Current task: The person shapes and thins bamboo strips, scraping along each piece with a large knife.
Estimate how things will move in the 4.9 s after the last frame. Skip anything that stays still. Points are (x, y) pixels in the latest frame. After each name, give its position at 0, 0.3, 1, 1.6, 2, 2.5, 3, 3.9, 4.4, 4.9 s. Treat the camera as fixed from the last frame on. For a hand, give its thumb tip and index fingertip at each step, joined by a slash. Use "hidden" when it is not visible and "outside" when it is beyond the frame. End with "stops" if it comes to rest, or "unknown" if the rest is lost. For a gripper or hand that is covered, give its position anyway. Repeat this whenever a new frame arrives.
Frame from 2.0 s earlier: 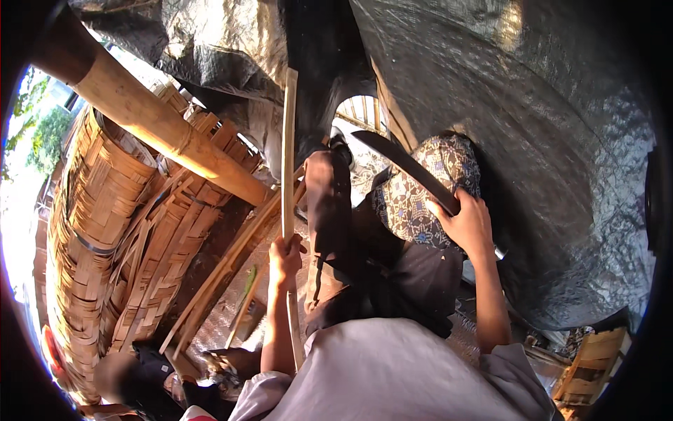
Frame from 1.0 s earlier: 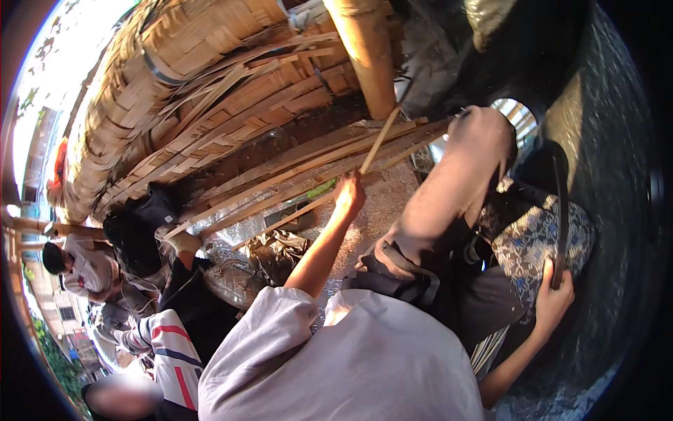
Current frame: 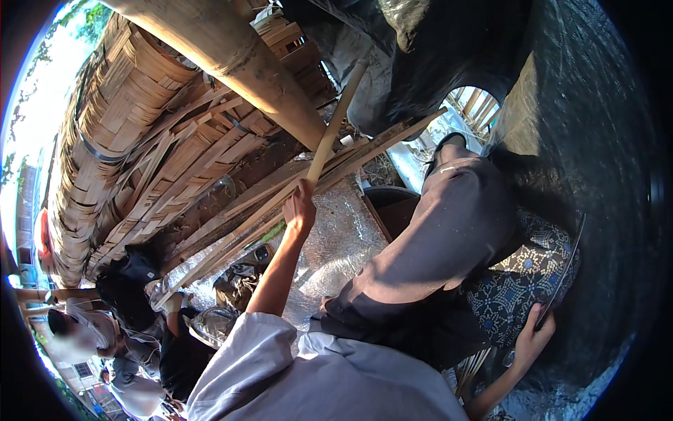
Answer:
large dark knife: (563, 277) (559, 270) (556, 270) (552, 267) (549, 271) (544, 273) (536, 264) (540, 266) stops
long flat bamboo strip: (310, 181) (312, 191) (320, 198) (320, 198) (320, 198) (320, 197) (330, 182) (417, 278) (448, 280) (448, 280)
left hand: (310, 203)/(302, 185) (327, 208)/(301, 176) (294, 205)/(290, 174) (289, 195)/(285, 173) (286, 196)/(281, 175) (315, 209)/(305, 197) (314, 170)/(318, 176) (392, 273)/(383, 265) (379, 181)/(377, 162) (376, 241)/(381, 209)
right hand: (537, 306)/(539, 308) (536, 303)/(537, 304) (537, 305)/(539, 306) (528, 303)/(533, 304) (527, 303)/(530, 311) (526, 301)/(529, 313) (519, 300)/(523, 313) (521, 300)/(524, 308) stops

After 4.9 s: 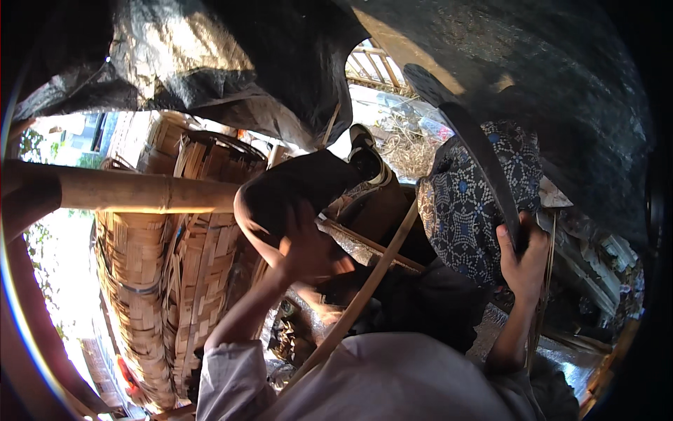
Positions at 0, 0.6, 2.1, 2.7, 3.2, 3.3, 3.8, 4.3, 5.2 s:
large dark knife: (495, 177) (496, 190) (510, 203) (511, 189) (511, 184) (516, 181) (528, 180) (529, 184) (518, 185)
left hand: (331, 257)/(323, 230) (409, 214)/(392, 207) (379, 185)/(376, 184) (391, 194)/(387, 207) (379, 185)/(383, 182) (376, 182)/(380, 185) (388, 180)/(384, 182) (424, 172)/(411, 169) (389, 183)/(372, 162)
right hand: (497, 228)/(514, 228) (497, 233)/(516, 231) (501, 237)/(524, 229) (505, 230)/(524, 222) (511, 227)/(523, 229) (509, 225)/(521, 229) (511, 223)/(523, 221) (519, 223)/(527, 224) (508, 226)/(526, 216)

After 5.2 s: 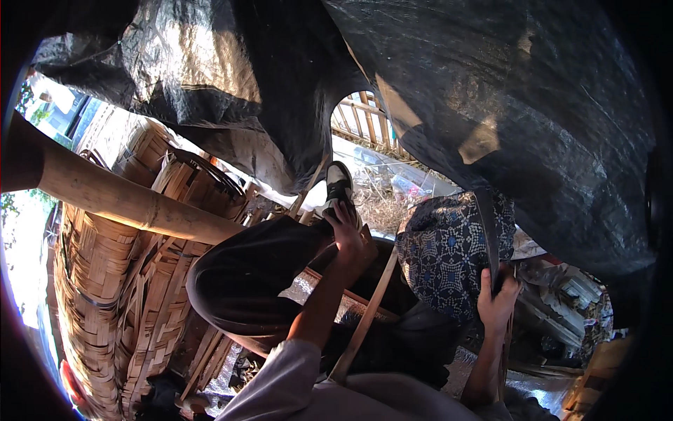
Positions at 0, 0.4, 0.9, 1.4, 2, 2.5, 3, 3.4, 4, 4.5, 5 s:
large dark knife: (491, 240) (492, 241) (490, 248) (489, 250) (488, 247) (492, 252) (492, 255) (490, 251) (493, 239) (487, 242) (495, 242)
left hand: (365, 236)/(351, 214) (361, 215)/(347, 210) (366, 236)/(337, 206) (360, 228)/(340, 198) (352, 221)/(327, 218) (358, 228)/(338, 223) (366, 238)/(358, 212) (384, 261)/(380, 236) (362, 207)/(356, 188) (369, 215)/(359, 200) (366, 183)/(353, 166)

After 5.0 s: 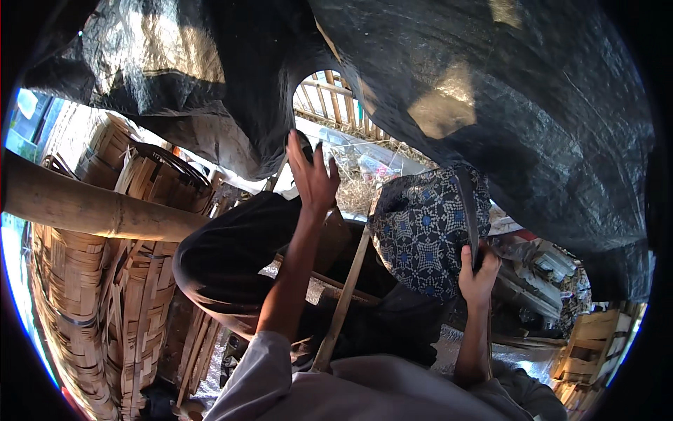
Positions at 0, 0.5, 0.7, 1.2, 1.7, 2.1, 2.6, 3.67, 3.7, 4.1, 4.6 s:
large dark knife: (471, 219) (480, 206) (486, 201) (479, 196) (476, 202) (468, 207) (465, 213) (479, 240) (483, 242) (474, 233) (472, 222)
long flat bamboo strip: (349, 284) (349, 284) (350, 279) (349, 280) (346, 284) (346, 284) (346, 284) (346, 284) (346, 284) (352, 284) (327, 301)
left hand: (332, 164)/(318, 146) (358, 242)/(347, 244) (375, 252)/(368, 256) (374, 259)/(365, 260) (358, 251)/(333, 238) (334, 245)/(320, 232) (335, 254)/(326, 224) (331, 277)/(325, 263) (345, 276)/(339, 266) (366, 267)/(357, 274) (328, 289)/(330, 286)
right hand: (462, 248)/(473, 243) (466, 240)/(472, 239) (471, 237)/(477, 241) (471, 232)/(479, 244) (467, 237)/(477, 243) (462, 242)/(474, 250) (462, 248)/(473, 246) (458, 264)/(466, 266) (463, 265)/(470, 266) (460, 264)/(470, 264) (461, 256)/(467, 260)

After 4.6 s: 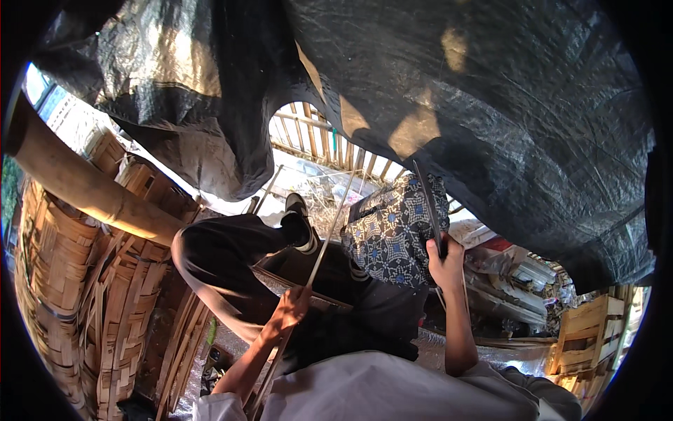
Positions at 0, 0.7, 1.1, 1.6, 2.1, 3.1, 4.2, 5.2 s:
large dark knife: (432, 210) (446, 211) (453, 195) (353, 174) (328, 164) (339, 132) (329, 151) (347, 128)
long flat bamboo strip: (307, 289) (338, 257) (352, 193) (354, 137) (301, 68) (292, 83) (305, 74) (319, 86)
left hand: (307, 293)/(309, 292) (314, 316)/(307, 316) (347, 214)/(340, 224) (356, 175)/(358, 183) (340, 179)/(344, 179) (324, 208)/(319, 210) (326, 197)/(323, 203) (320, 205)/(326, 226)
right hand: (426, 241)/(434, 246) (433, 246)/(433, 252) (446, 237)/(445, 244) (387, 196)/(406, 184) (364, 166)/(384, 157) (363, 139)/(381, 141) (357, 149)/(369, 153) (361, 136)/(371, 143)

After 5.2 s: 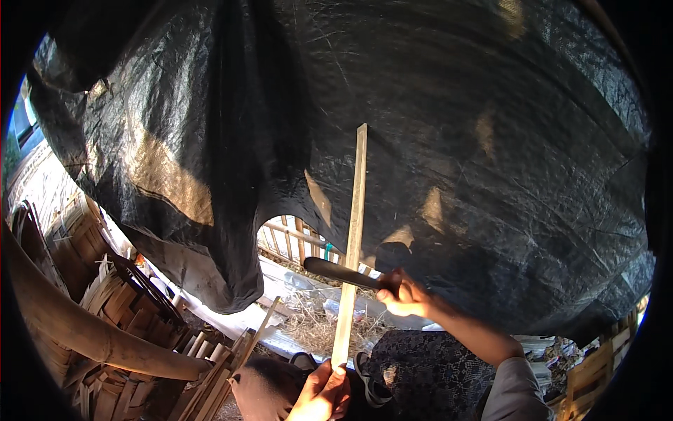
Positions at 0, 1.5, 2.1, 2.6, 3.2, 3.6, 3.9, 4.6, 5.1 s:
large dark knife: (354, 277) (312, 275) (321, 253) (286, 308) (306, 284) (293, 348) (291, 361) (326, 242) (308, 291)
long flat bamboo strip: (349, 282) (334, 275) (328, 276) (314, 280) (339, 286) (331, 284) (340, 278) (342, 280) (329, 274)
left hand: (330, 367)/(337, 384) (329, 326)/(334, 326) (324, 338)/(318, 310) (315, 334)/(312, 314) (343, 341)/(339, 333) (322, 328)/(332, 342) (342, 337)/(343, 345) (339, 342)/(334, 349) (331, 338)/(328, 348)
right hand: (371, 290)/(379, 291) (354, 297)/(364, 305) (349, 276)/(365, 292) (323, 317)/(350, 312) (346, 300)/(363, 309) (340, 349)/(356, 334) (341, 361)/(358, 327) (353, 273)/(372, 293) (348, 307)/(364, 305)

